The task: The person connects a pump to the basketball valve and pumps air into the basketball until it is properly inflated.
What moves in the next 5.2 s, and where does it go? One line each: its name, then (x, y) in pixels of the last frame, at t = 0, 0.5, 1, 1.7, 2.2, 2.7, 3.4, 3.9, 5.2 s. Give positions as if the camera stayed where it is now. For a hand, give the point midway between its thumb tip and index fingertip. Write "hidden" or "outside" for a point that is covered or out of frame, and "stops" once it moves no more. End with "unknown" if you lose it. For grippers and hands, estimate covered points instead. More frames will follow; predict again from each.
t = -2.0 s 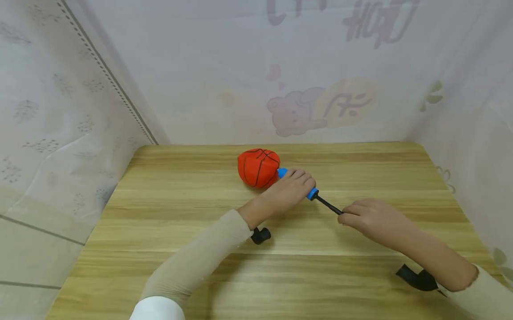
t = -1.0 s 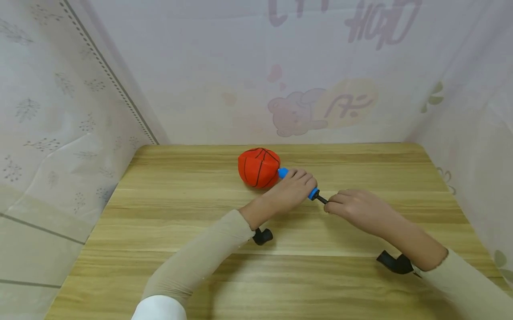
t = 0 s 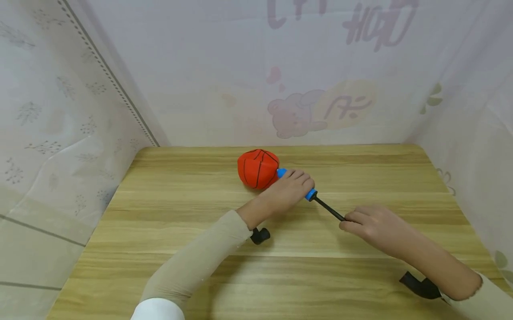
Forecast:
right hand: (340, 229) (347, 230) (321, 209) (337, 223) (341, 225) (318, 208) (343, 229) (340, 225) (346, 228)

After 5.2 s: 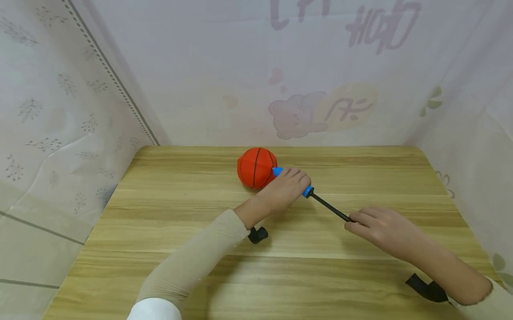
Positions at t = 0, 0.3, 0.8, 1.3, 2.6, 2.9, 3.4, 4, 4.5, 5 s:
right hand: (346, 228) (347, 229) (324, 211) (319, 207) (321, 210) (320, 211) (351, 230) (327, 213) (318, 205) (341, 225)

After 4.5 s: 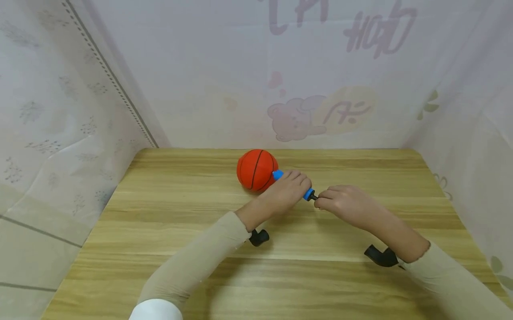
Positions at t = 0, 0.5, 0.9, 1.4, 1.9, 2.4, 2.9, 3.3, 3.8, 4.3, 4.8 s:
right hand: (316, 206) (338, 226) (337, 220) (316, 209) (334, 221) (335, 219) (314, 206) (325, 215) (349, 227) (320, 209) (326, 217)

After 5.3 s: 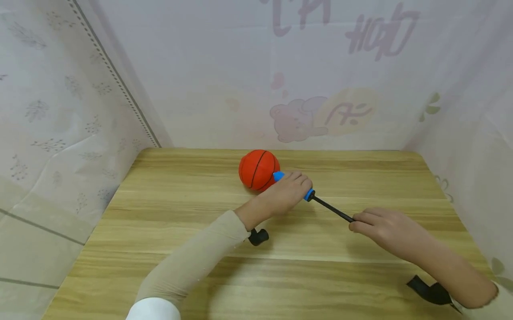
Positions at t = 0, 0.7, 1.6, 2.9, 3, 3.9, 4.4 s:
right hand: (350, 231) (316, 208) (346, 228) (347, 228) (348, 229) (320, 209) (349, 230)

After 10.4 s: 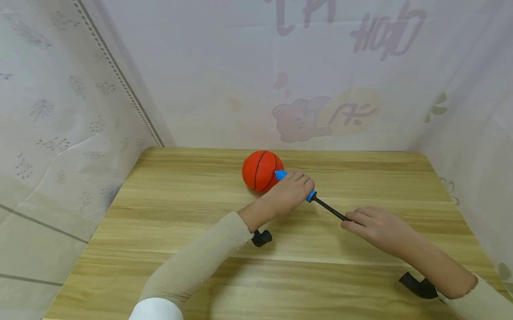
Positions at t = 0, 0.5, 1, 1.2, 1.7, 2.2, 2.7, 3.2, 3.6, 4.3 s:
right hand: (342, 227) (346, 227) (324, 210) (327, 216) (354, 236) (330, 217) (323, 214) (351, 234) (339, 224) (335, 224)

